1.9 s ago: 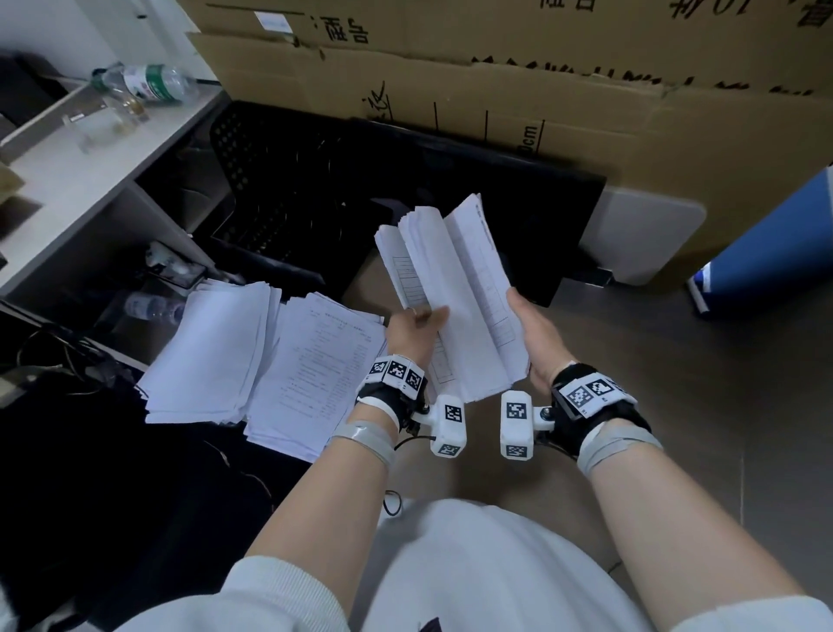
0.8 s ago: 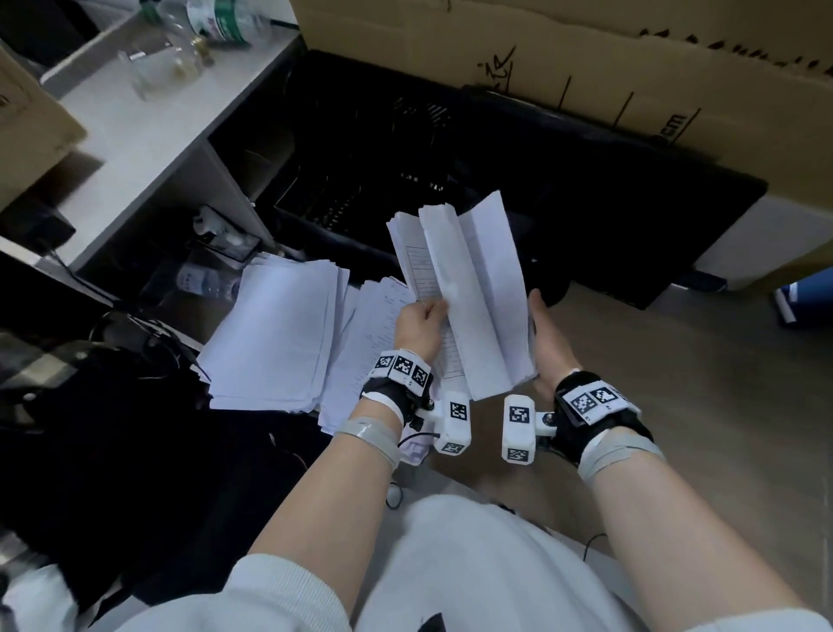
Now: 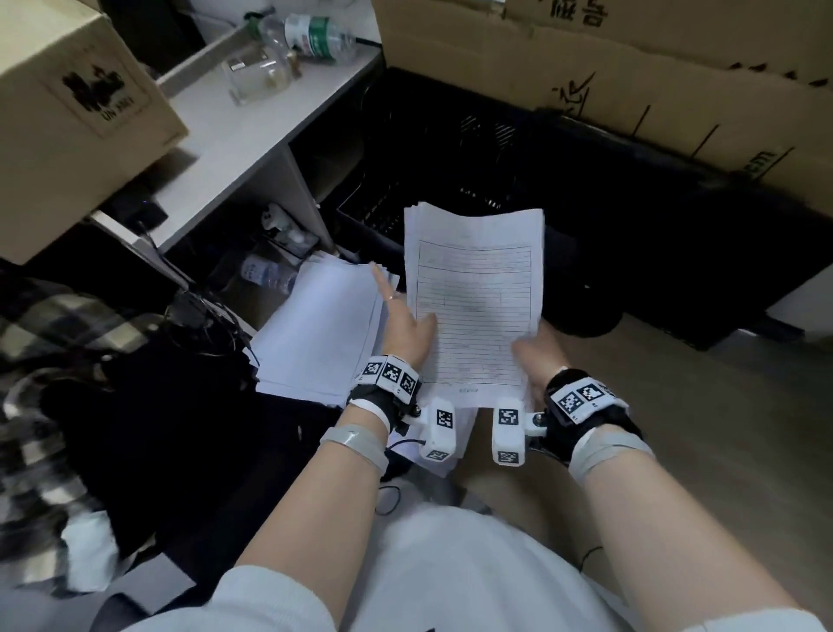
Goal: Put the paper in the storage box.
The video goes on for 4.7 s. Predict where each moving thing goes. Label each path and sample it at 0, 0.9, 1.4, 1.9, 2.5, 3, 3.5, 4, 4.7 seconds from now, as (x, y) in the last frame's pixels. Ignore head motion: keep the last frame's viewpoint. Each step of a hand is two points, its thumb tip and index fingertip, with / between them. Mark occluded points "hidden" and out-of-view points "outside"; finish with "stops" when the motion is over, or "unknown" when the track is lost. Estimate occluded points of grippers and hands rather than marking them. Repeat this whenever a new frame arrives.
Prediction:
stack of printed forms: (474, 302) (438, 148) (454, 143) (470, 139) (473, 188) stops
stack of printed sheets: (423, 440) (423, 440) (423, 440) (423, 440) (423, 440) (451, 392) (492, 380) (557, 301) (529, 338)
left hand: (430, 316)/(378, 268) (415, 200)/(416, 207) unknown
right hand: (516, 341)/(500, 327) (478, 230)/(483, 221) unknown

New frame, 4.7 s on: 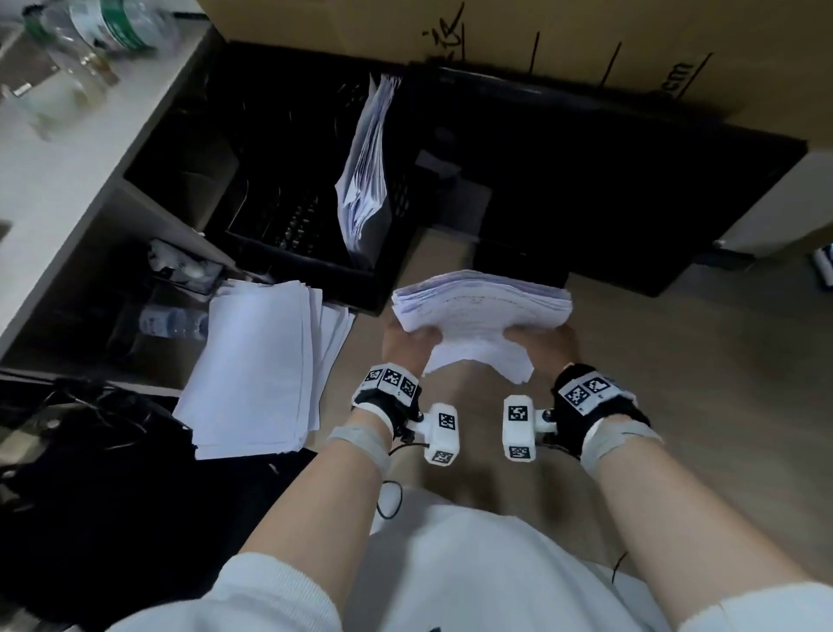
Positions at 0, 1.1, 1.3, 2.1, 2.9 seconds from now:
stack of printed sheets: (479, 319) (565, 336) (558, 342) (531, 340) (488, 354)
left hand: (439, 333)/(433, 318) (572, 331)/(560, 332) (547, 328)/(538, 345) (486, 313)/(494, 314) (449, 334)/(456, 336)
right hand: (508, 329)/(516, 325) (550, 347)/(566, 281) (540, 399)/(578, 287) (599, 326)/(575, 314) (557, 346)/(520, 351)

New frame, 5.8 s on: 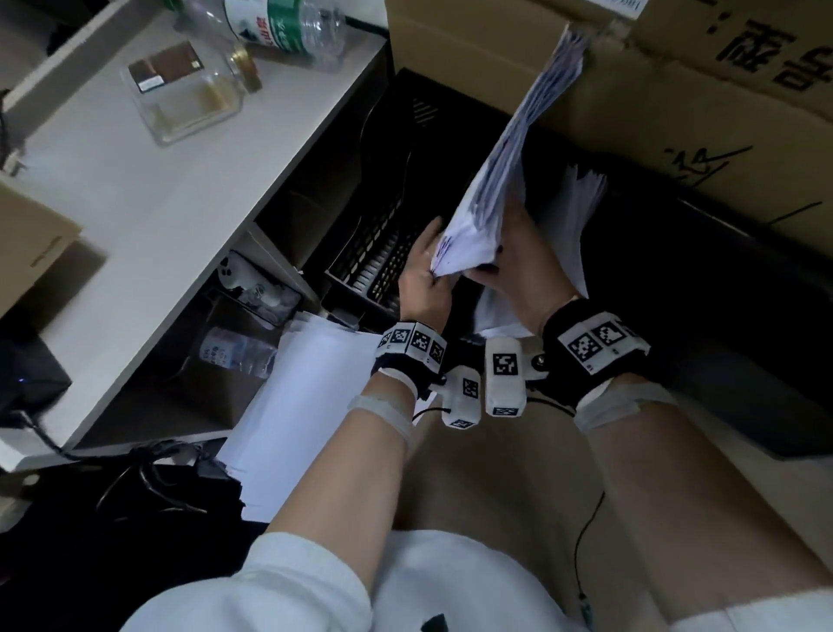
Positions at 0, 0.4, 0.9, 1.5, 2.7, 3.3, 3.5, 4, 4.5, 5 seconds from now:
stack of printed sheets: (505, 169) (480, 216) (480, 253) stops
stack of blank white paper: (302, 404) (302, 404) (341, 396) (374, 409) (611, 441) (609, 488) (633, 463) (622, 463) (616, 454) (698, 427)
left hand: (451, 257)/(450, 235) (451, 280)/(436, 257) (297, 402)/(264, 395) (329, 413)/(296, 401) (584, 522)/(577, 506) (599, 551)/(600, 535) (612, 512)/(608, 493) (642, 464)/(597, 446) (623, 509)/(573, 457) (676, 496)/(674, 493)
right hand: (482, 210)/(476, 195) (497, 238)/(481, 248) (392, 412)/(404, 430) (386, 415)/(405, 440) (682, 547)/(694, 537) (685, 576)/(692, 564) (701, 552)/(713, 543) (681, 546)/(690, 532) (690, 528)/(697, 528) (767, 527)/(783, 515)

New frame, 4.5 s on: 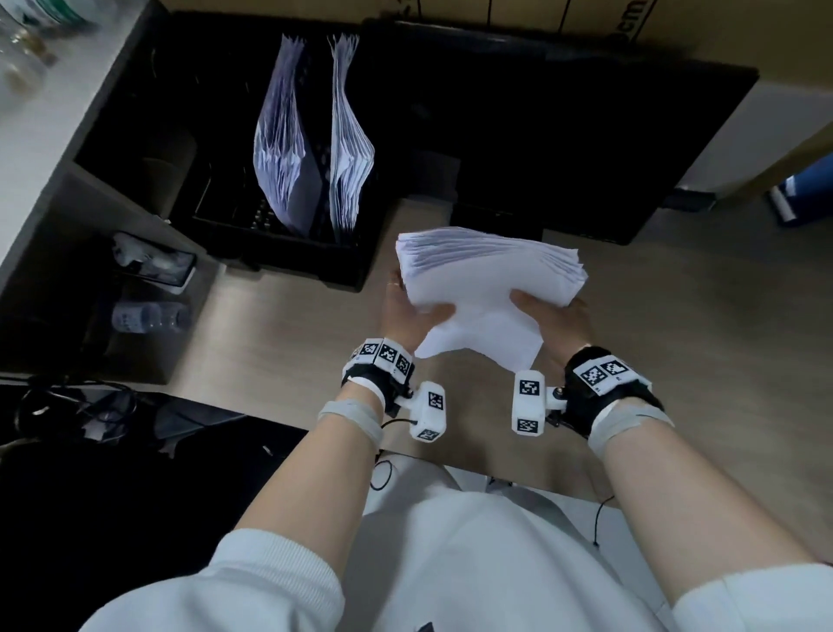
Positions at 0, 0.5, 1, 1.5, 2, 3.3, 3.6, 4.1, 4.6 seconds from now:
stack of printed sheets: (285, 141) (285, 141) (285, 141) (285, 141) (285, 141) (285, 141) (291, 119) (300, 119) (288, 118)
stack of blank white paper: (487, 287) (508, 222) (485, 302) (307, 297) (260, 234) (134, 192) (139, 92) (217, 61) (223, 104)
left hand: (458, 301)/(421, 284) (453, 250)/(444, 244) (459, 328)/(445, 317) (302, 337)/(298, 342) (245, 280)/(233, 282) (120, 256)/(142, 273) (147, 180)/(147, 200) (219, 140)/(219, 157) (234, 167)/(233, 179)
right hand: (512, 294)/(522, 295) (536, 250)/(545, 236) (527, 319)/(523, 314) (371, 286)/(373, 288) (318, 251)/(308, 239) (201, 194)/(215, 166) (240, 163)/(279, 147) (274, 142)/(287, 131) (263, 148)/(279, 130)

